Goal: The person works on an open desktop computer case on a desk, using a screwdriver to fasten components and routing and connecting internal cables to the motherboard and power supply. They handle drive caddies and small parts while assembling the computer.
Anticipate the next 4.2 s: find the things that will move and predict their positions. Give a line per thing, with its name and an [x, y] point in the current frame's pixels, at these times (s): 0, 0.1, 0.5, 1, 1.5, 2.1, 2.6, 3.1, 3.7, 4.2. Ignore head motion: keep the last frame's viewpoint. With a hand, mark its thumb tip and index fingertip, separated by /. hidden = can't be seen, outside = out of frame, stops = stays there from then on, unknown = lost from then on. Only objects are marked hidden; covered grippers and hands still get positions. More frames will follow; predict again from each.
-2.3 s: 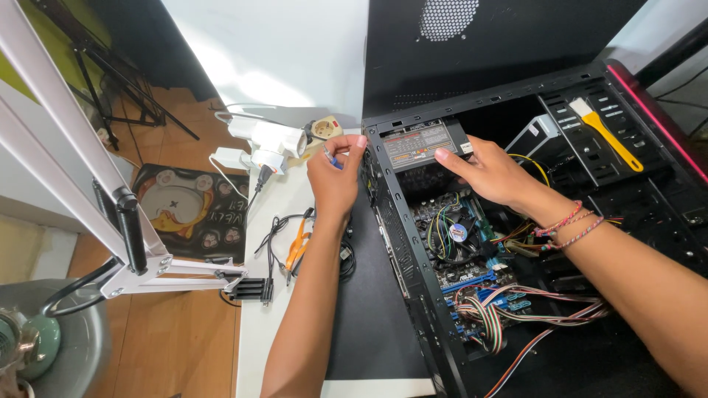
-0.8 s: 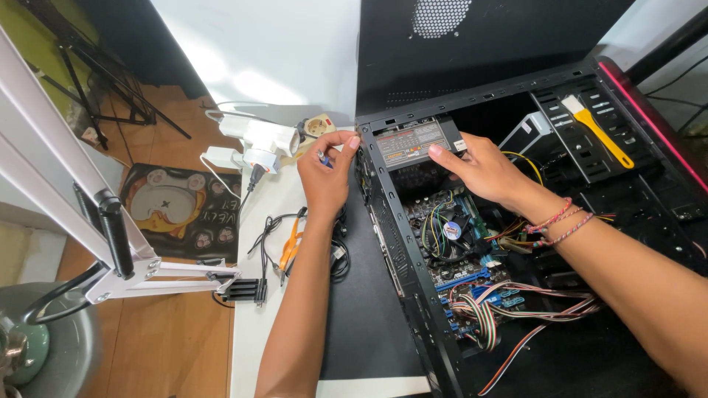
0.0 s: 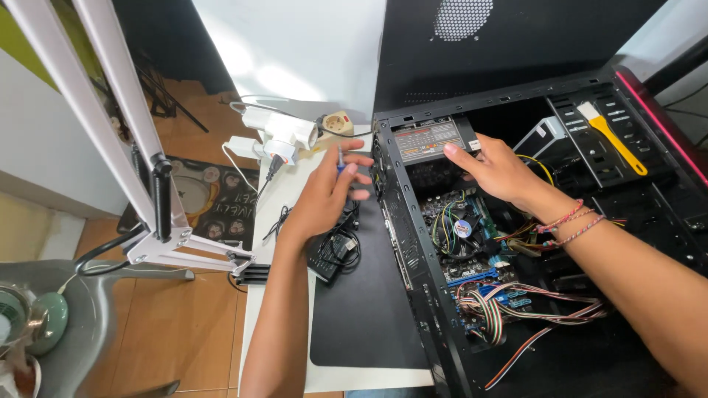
blue screwdriver: [341, 164] [342, 171] [361, 178] [357, 183] [355, 177] stops
left hand: [350, 160]/[357, 139] [354, 172]/[361, 147] [357, 187]/[361, 155] [359, 185]/[361, 173] [357, 179]/[357, 165] [364, 180]/[364, 175] [366, 179]/[359, 181] [367, 178]/[360, 170] stops

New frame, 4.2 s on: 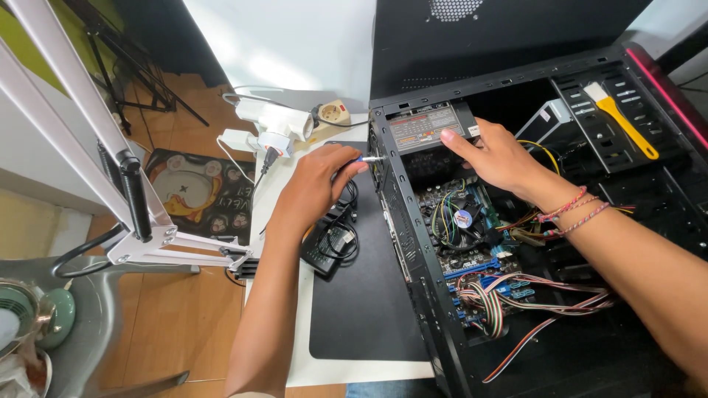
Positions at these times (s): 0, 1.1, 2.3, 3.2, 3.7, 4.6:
blue screwdriver: [355, 161] [364, 161] [362, 160] [339, 137] [338, 134] [343, 131]
left hand: [367, 166]/[355, 160] [364, 161]/[357, 168] [365, 161]/[358, 158] [343, 141]/[337, 141] [343, 135]/[339, 133] [346, 133]/[342, 132]

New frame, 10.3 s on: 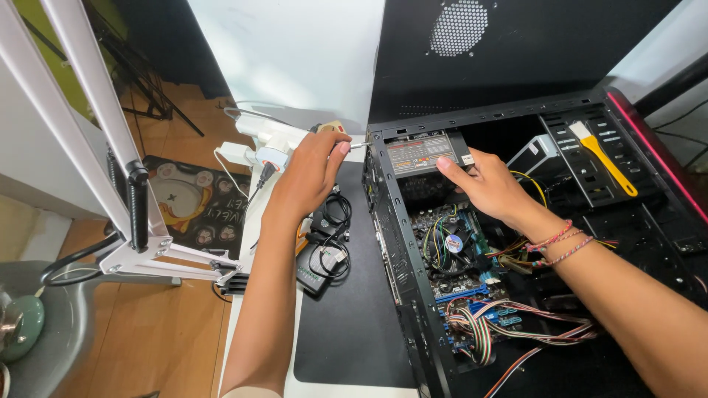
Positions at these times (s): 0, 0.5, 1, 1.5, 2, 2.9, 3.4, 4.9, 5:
blue screwdriver: [347, 147] [344, 147] [343, 149] [345, 150] [342, 148] [339, 148] [345, 135] [449, 163] [463, 170]
left hand: [346, 147]/[344, 142] [347, 150]/[343, 142] [346, 150]/[339, 148] [342, 149]/[340, 155] [345, 150]/[339, 147] [344, 148]/[339, 145] [354, 126]/[361, 136] [455, 167]/[449, 168] [477, 178]/[470, 170]
right hand: [442, 163]/[436, 164] [440, 163]/[435, 163] [439, 163]/[434, 164] [439, 163]/[434, 164] [437, 161]/[432, 161] [437, 159]/[431, 158] [440, 157]/[441, 153] [463, 142]/[435, 147] [477, 143]/[449, 148]

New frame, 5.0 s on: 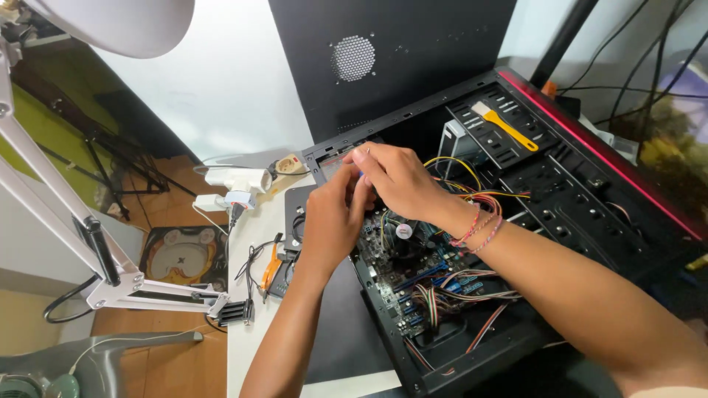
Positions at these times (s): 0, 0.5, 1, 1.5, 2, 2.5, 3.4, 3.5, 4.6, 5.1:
blue screwdriver: [361, 175] [461, 168] hidden hidden hidden hidden [524, 127] [522, 126] [523, 145] [523, 145]
power cable with black connector: [519, 196] [519, 196] [519, 196] [519, 196] [519, 196] [519, 196] [519, 196] [519, 196] [498, 156] [515, 142]
left hand: [369, 178]/[366, 174] [425, 229]/[411, 216] [357, 231]/[372, 211] [350, 237]/[366, 225] [337, 213]/[348, 206] [369, 208]/[383, 196] [478, 171]/[480, 163] [481, 170]/[481, 163] [463, 164]/[459, 158] [503, 160]/[496, 155]
right hand: [359, 153]/[351, 162] [462, 142]/[457, 155] [559, 159]/[557, 120] [560, 175]/[545, 114] [552, 182]/[544, 128] [556, 165]/[554, 146] [519, 128]/[532, 119] [516, 131]/[527, 119] [489, 172]/[496, 158] [496, 141]/[513, 137]

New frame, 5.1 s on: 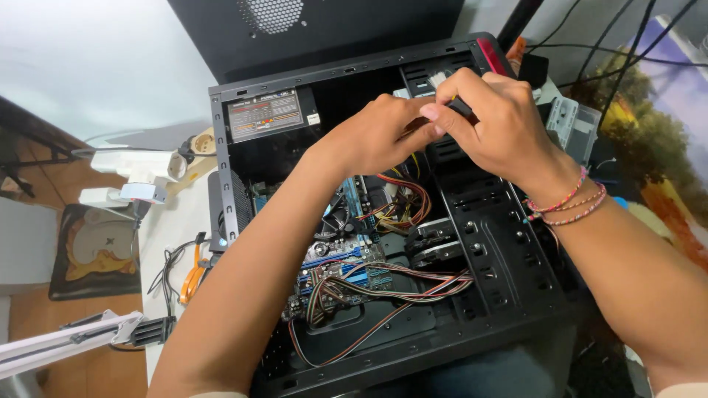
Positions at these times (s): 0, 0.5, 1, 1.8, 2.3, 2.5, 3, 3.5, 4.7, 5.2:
power cable with black connector: [448, 111] [463, 127] [469, 136] [511, 169] [509, 164] [509, 164] [490, 181] [474, 197] [344, 100] [353, 125]
red toothbrush: hidden hidden hidden [596, 185] [555, 205] [551, 199] [604, 184] [556, 74] [404, 144] [401, 157]
left hand: [437, 133]/[432, 124] [467, 138]/[441, 160] [464, 148]/[436, 163] [491, 184]/[484, 152] [624, 204]/[617, 184] [615, 211]/[597, 202] [586, 189]/[588, 170] [478, 213]/[477, 181] [364, 86]/[357, 80] [379, 115]/[363, 101]
right hand: [425, 109]/[447, 103] [464, 88]/[486, 100] [486, 90]/[495, 82] [617, 185]/[616, 180] [552, 206]/[566, 217] [548, 209]/[561, 211] [600, 170]/[589, 162] [522, 60]/[550, 56] [356, 164]/[365, 130] [359, 172]/[366, 155]

